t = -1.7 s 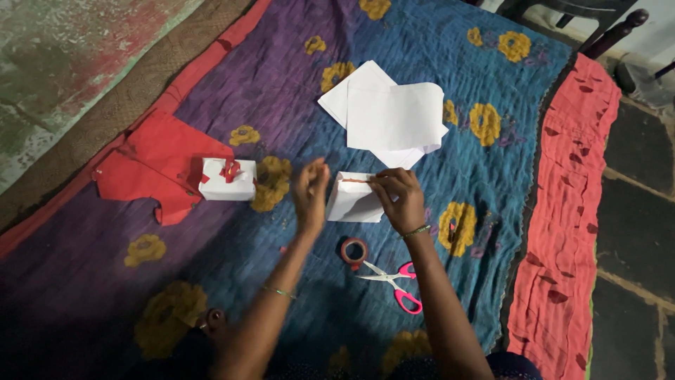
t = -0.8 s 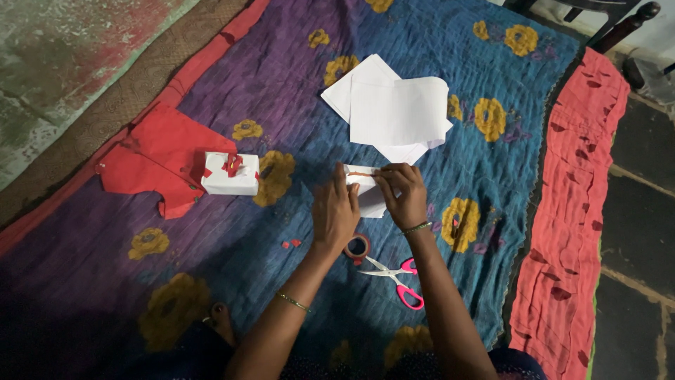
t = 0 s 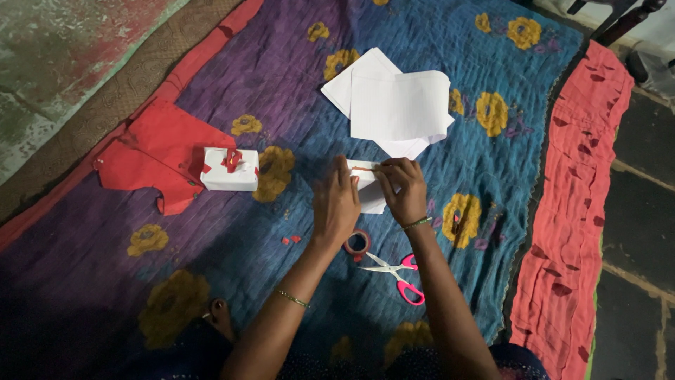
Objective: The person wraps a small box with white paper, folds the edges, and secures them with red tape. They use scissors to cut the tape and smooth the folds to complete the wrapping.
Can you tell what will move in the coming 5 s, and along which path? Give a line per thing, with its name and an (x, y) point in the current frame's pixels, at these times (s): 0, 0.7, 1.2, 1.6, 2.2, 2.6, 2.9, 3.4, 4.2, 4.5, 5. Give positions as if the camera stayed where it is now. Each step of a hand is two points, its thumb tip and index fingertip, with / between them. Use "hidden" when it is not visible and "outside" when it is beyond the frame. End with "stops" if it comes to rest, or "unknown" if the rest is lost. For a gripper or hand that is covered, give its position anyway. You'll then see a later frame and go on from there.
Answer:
left hand: (356, 179)/(340, 155) (347, 177)/(359, 159) (351, 169)/(343, 164) (358, 165)/(345, 147) (352, 173)/(344, 155) (344, 169)/(340, 153) (342, 169)/(337, 156) (344, 174)/(338, 157) (352, 179)/(345, 155) (351, 187)/(343, 158) (346, 180)/(345, 157)
right hand: (379, 173)/(379, 168) (380, 175)/(381, 171) (380, 177)/(380, 171) (378, 176)/(379, 170) (366, 179)/(363, 168) (356, 175)/(353, 164) (354, 177)/(352, 162) (351, 186)/(350, 162) (352, 186)/(351, 161) (354, 187)/(351, 159) (362, 188)/(350, 161)

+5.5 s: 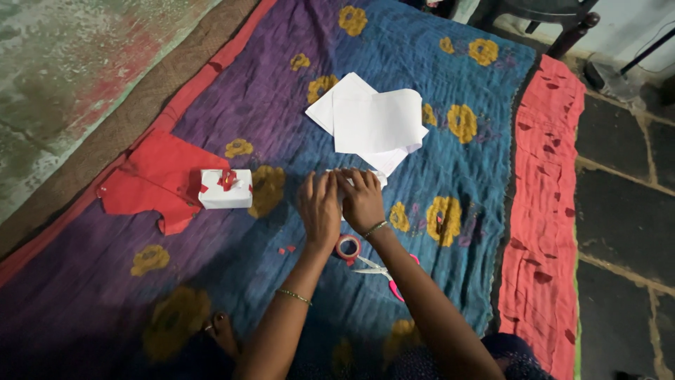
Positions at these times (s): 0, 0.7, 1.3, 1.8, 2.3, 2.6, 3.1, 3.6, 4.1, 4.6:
box partly wrapped in white paper: (350, 190) (356, 203) (354, 199) (355, 198) (360, 197) (356, 195) stops
right hand: (349, 196)/(335, 170) (354, 194)/(341, 176) (348, 200)/(342, 175) (352, 201)/(346, 171) (330, 201)/(337, 169) (335, 197)/(336, 170) (364, 194)/(363, 167) (366, 183)/(365, 166) (368, 175)/(368, 166) (367, 181)/(368, 171)

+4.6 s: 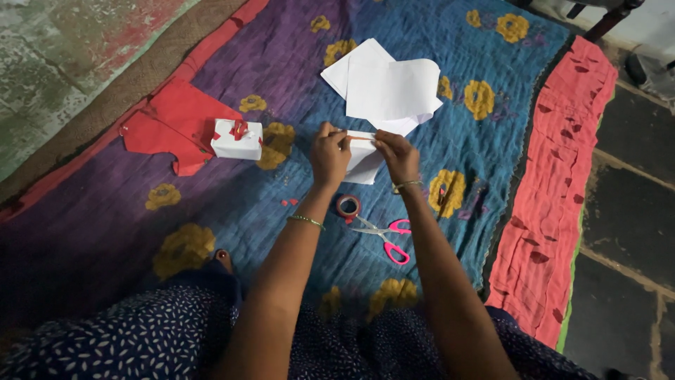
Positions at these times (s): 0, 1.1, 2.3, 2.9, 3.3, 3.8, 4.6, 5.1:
red tape roll: (348, 206) (348, 206) (348, 206) (348, 206) (353, 205) (358, 156) (356, 153) (354, 153)
left hand: (348, 138)/(346, 133) (353, 145)/(351, 131) (350, 144)/(349, 132) (348, 142)/(349, 130) (351, 139)/(350, 128) (350, 139)/(349, 130) (356, 154)/(350, 127) (353, 150)/(350, 125)
right hand: (377, 143)/(378, 135) (384, 148)/(377, 135) (377, 160)/(377, 132) (384, 159)/(392, 137) (356, 220)/(354, 210) (369, 166)/(363, 160) (353, 166)/(359, 155) (358, 155)/(362, 150)

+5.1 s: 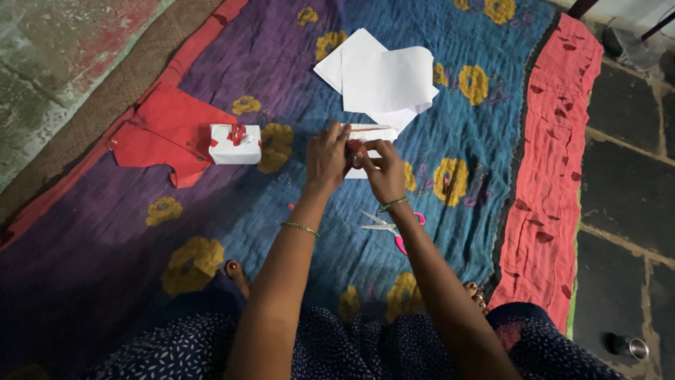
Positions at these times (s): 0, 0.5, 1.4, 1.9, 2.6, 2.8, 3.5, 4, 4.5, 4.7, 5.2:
box partly wrapped in white paper: (365, 149) (366, 148) (366, 151) (371, 153) (343, 162) (342, 161) (409, 152) stops
red tape roll: (355, 153) (357, 151) (406, 133) (415, 134) (430, 145) (425, 144) (399, 111) (408, 108) (425, 100) stops
left hand: (353, 150)/(348, 125) (351, 150)/(347, 124) (358, 147)/(347, 127) (354, 146)/(346, 123) (309, 141)/(300, 143) (305, 143)/(300, 147) (404, 117)/(403, 91) (408, 88)/(407, 87) (415, 99)/(427, 77) (425, 114)/(435, 82) (405, 97)/(418, 83)
right hand: (359, 154)/(363, 149) (360, 166)/(367, 153) (413, 138)/(412, 143) (422, 137)/(421, 144) (441, 145)/(434, 150) (434, 141)/(426, 144) (392, 132)/(393, 123) (396, 134)/(398, 120) (410, 131)/(410, 114) (415, 128)/(413, 115) (419, 138)/(418, 108)

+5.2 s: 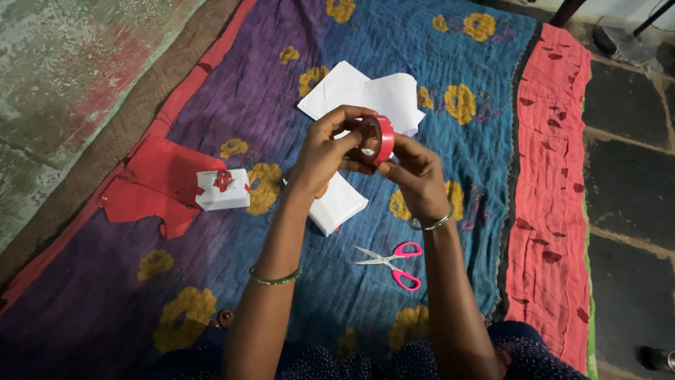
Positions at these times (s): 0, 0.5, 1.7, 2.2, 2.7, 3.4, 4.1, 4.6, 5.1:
red tape roll: (377, 139) (375, 140) (388, 129) (392, 128) (394, 132) (394, 129) (387, 130) (377, 149) (378, 161)
left hand: (364, 131)/(376, 116) (371, 130)/(385, 110) (384, 143)/(380, 137) (381, 137)/(377, 115) (383, 140)/(378, 136) (393, 132)/(396, 110) (387, 130)/(385, 118) (381, 123)/(380, 124) (377, 136)/(377, 127)
right hand: (384, 168)/(380, 139) (390, 156)/(382, 146) (380, 158)/(389, 139) (379, 154)/(391, 136) (378, 155)/(390, 139) (387, 147)/(400, 128) (381, 142)/(390, 129) (374, 169)/(396, 121) (377, 172)/(374, 150)

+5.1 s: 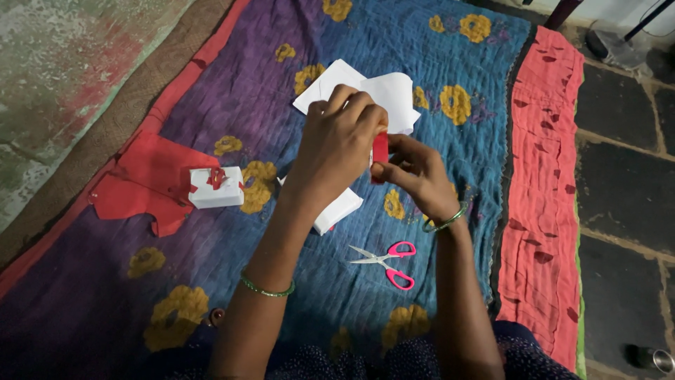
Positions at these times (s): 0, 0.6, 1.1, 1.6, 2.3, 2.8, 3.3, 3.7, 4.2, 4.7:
box partly wrapped in white paper: (332, 206) (332, 206) (332, 206) (332, 206) (315, 192) (319, 191) (321, 185) (322, 176) (318, 176) (316, 177)
red tape roll: (379, 160) (381, 167) (384, 172) (392, 160) (403, 190) (378, 195) (378, 202) (379, 204) hidden hidden
left hand: (378, 135)/(378, 126) (388, 137)/(383, 133) (395, 133)/(390, 134) (399, 119)/(404, 76) (287, 180)/(269, 180) (302, 182)/(285, 178) (308, 176)/(292, 169) (316, 177)/(305, 152) (317, 182)/(314, 154) (307, 171)/(305, 155)
right hand: (377, 171)/(373, 148) (386, 168)/(385, 130) (394, 149)/(394, 141) (406, 140)/(404, 135) (402, 179)/(401, 175) (371, 194)/(372, 190) (371, 198)/(373, 167) (387, 159)/(393, 150) (329, 174)/(331, 148) (329, 172)/(330, 156)

